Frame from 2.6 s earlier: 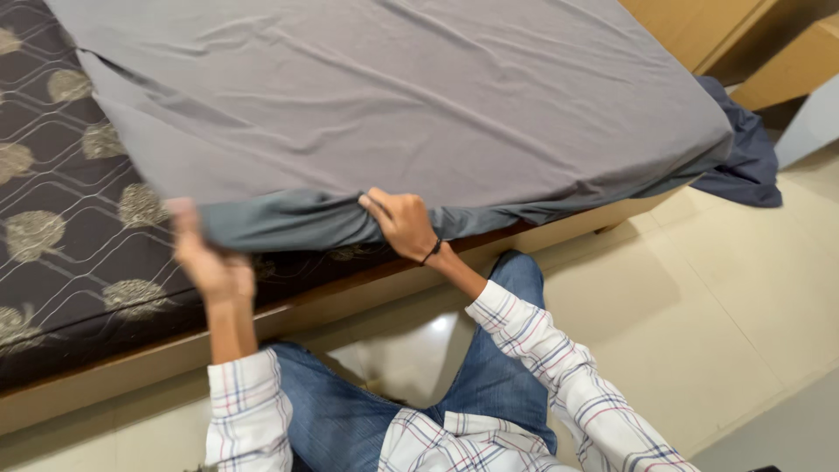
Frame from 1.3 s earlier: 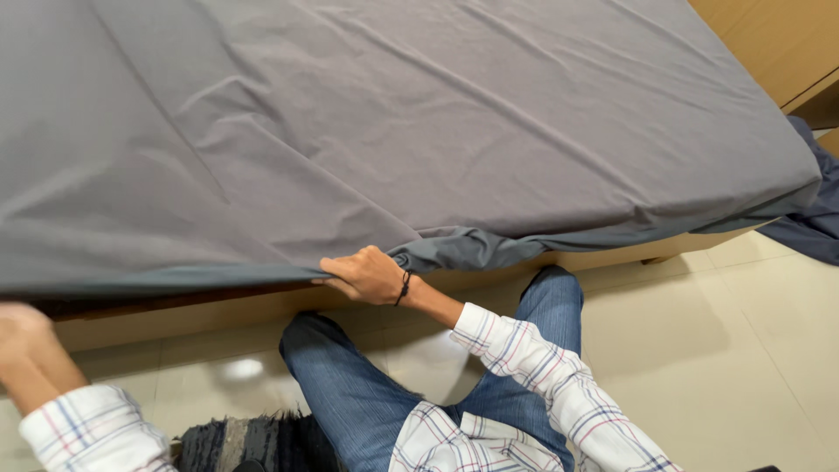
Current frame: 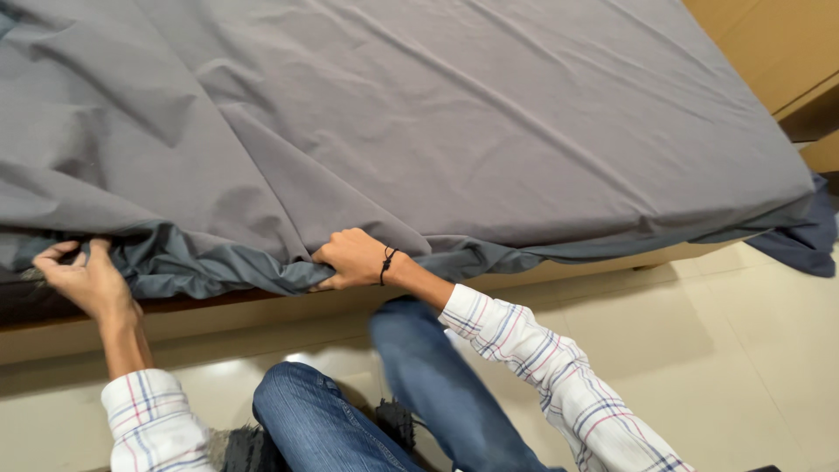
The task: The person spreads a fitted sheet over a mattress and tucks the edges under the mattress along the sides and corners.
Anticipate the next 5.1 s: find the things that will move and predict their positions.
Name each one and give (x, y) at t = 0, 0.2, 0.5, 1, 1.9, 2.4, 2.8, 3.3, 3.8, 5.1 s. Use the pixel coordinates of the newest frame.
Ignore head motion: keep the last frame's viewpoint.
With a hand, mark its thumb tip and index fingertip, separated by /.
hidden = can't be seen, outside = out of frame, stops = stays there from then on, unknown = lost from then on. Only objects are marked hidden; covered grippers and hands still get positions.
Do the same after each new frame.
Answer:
gray fitted sheet with blue border: (387, 131) (393, 134) (402, 125) (380, 107) (363, 86) (343, 92) (347, 92) (346, 84) (331, 76) (286, 78)
left hand: (107, 238)/(81, 238) (121, 230)/(113, 227) (200, 204)/(202, 204) (185, 202)/(195, 195) (147, 217)/(151, 222) (39, 229)/(91, 224) (141, 247)/(144, 245) (101, 260)/(104, 270) (106, 276)/(105, 283) (119, 271)/(126, 279)
right hand: (315, 291)/(327, 269) (296, 288)/(316, 269) (330, 253)/(341, 234) (216, 192)/(225, 169) (173, 242)/(149, 197) (171, 236)/(162, 231) (154, 224)/(156, 219) (173, 259)/(143, 254) (163, 264)/(165, 260) (122, 196)/(125, 190)

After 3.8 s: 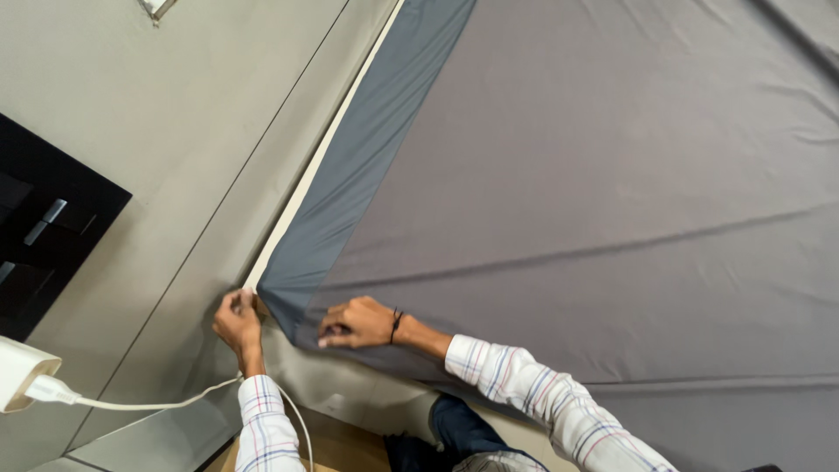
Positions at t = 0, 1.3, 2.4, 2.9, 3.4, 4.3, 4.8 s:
gray fitted sheet with blue border: (603, 216) (553, 194) (539, 177) (540, 173) (545, 167) stops
left hand: (247, 288)/(242, 292) (266, 301)/(266, 305) (245, 296)/(244, 303) (299, 327)/(292, 316) (252, 287)/(253, 295) (289, 258)/(281, 261) (263, 273)/(262, 278)
right hand: (328, 346)/(328, 336) (316, 237)/(320, 229) (318, 210)/(317, 205) (329, 193)/(331, 189) (340, 182)/(341, 179) (374, 143)/(371, 142) (374, 117)/(368, 110)

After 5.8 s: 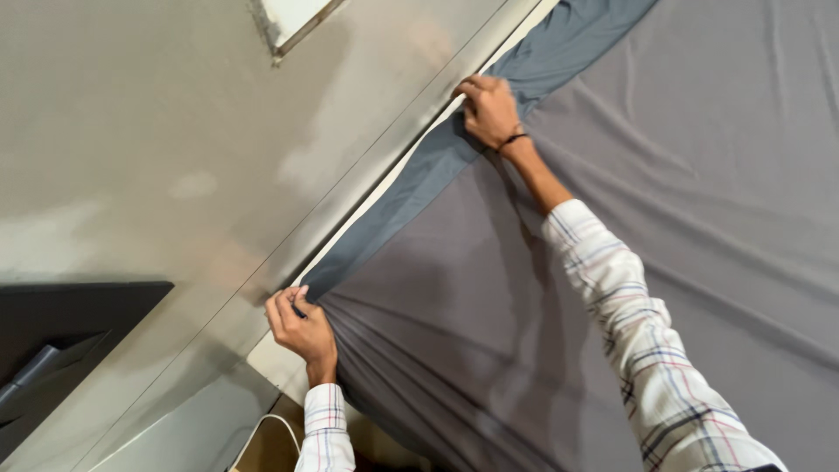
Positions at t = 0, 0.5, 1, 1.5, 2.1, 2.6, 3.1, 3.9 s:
gray fitted sheet with blue border: (649, 223) (676, 262) (668, 302) (657, 340) (672, 400) outside outside outside
left hand: (299, 288)/(299, 292) (290, 303)/(288, 305) (284, 328)/(283, 333) (247, 345)/(244, 354) (241, 389)/(231, 374) (248, 382)/(245, 385) (259, 367)/(250, 377) (249, 333)/(225, 273)
right hand: (472, 101)/(461, 90) (532, 98)/(530, 96) (534, 103)/(536, 100) (491, 179)/(492, 158) (493, 234)/(521, 229) (611, 209)/(616, 214) (656, 254)/(662, 259) (231, 431)/(255, 356)

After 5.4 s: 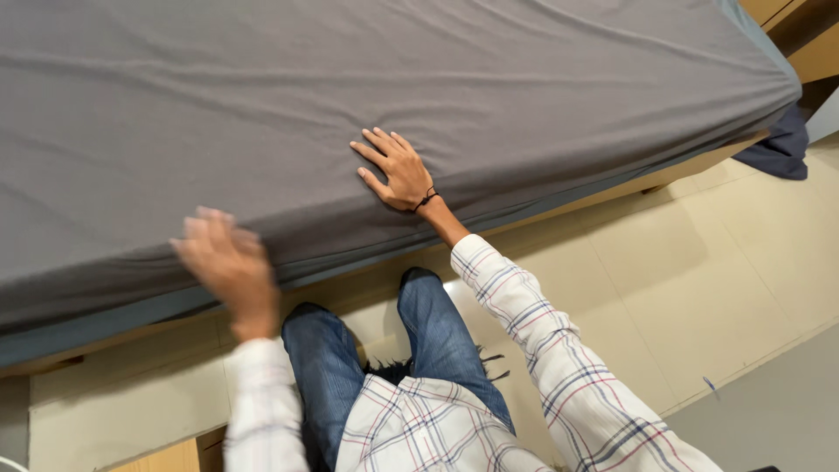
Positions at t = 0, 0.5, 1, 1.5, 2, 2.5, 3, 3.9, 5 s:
left hand: (245, 232)/(224, 213) (329, 288)/(339, 259) (335, 252)/(329, 231) (312, 258)/(321, 238) (325, 274)/(337, 252) (360, 276)/(331, 238) (363, 260)/(332, 232) (356, 266)/(325, 235) (320, 251)/(286, 266)
right hand: (360, 169)/(353, 139) (409, 253)/(404, 242) (435, 217)/(429, 207) (469, 212)/(458, 202) (451, 247)/(436, 230) (422, 251)/(430, 214) (409, 259)/(410, 223) (416, 231)/(414, 223) (384, 253)/(408, 232)

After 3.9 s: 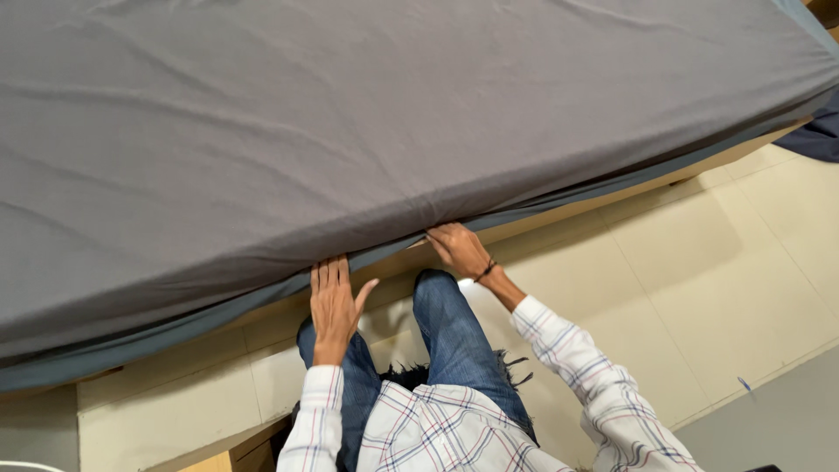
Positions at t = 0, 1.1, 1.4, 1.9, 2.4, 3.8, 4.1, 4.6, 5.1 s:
gray fitted sheet with blue border: (367, 131) (352, 134) (345, 132) (315, 143) (312, 142) (272, 151) (250, 147) (242, 151) (227, 147)
left hand: (373, 281)/(341, 251) (336, 267)/(304, 281) (328, 271)/(306, 281) (252, 320)/(209, 305) (255, 290)/(222, 310) (132, 329)/(131, 325) (55, 346)/(46, 348) (14, 362)/(20, 343) outside
right hand: (431, 242)/(429, 234) (400, 265)/(423, 242) (363, 297)/(367, 254) (343, 298)/(356, 259) (290, 321)/(264, 286) (204, 346)/(149, 322) (181, 359)/(133, 319) (144, 365)/(122, 327) (31, 347)/outside

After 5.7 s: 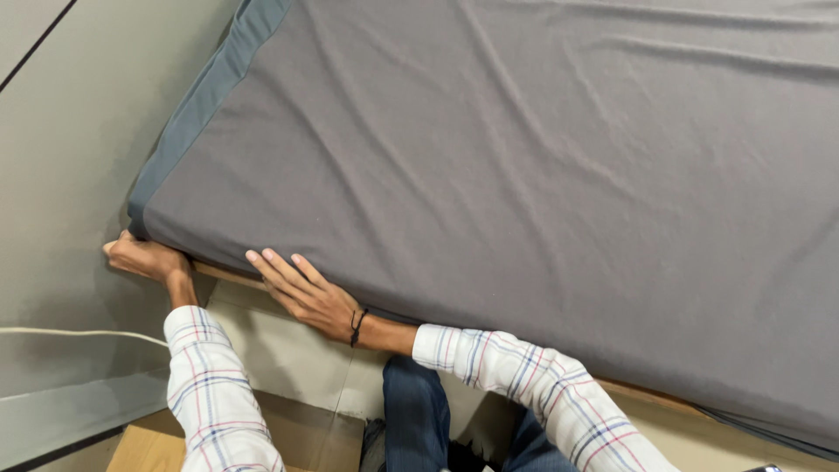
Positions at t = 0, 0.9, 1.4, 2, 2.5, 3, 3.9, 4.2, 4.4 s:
gray fitted sheet with blue border: (524, 177) (591, 201) (653, 253) (697, 243) (707, 252) (714, 294) (702, 260) (706, 258) (724, 253)
left hand: (143, 228)/(149, 235) (162, 215)/(157, 214) (490, 300)/(501, 253) (534, 359)/(544, 278) (555, 380)/(613, 329) (556, 382)/(608, 325) outside/(761, 434) outside/(761, 439) (729, 470)/(740, 435)
right hand: (288, 296)/(264, 274) (346, 362)/(307, 330) (467, 311)/(499, 247) (648, 371)/(701, 324) (717, 426)/(769, 394) (734, 432)/(796, 394) outside/(792, 446) (769, 464)/(791, 438) (788, 464)/(798, 448)

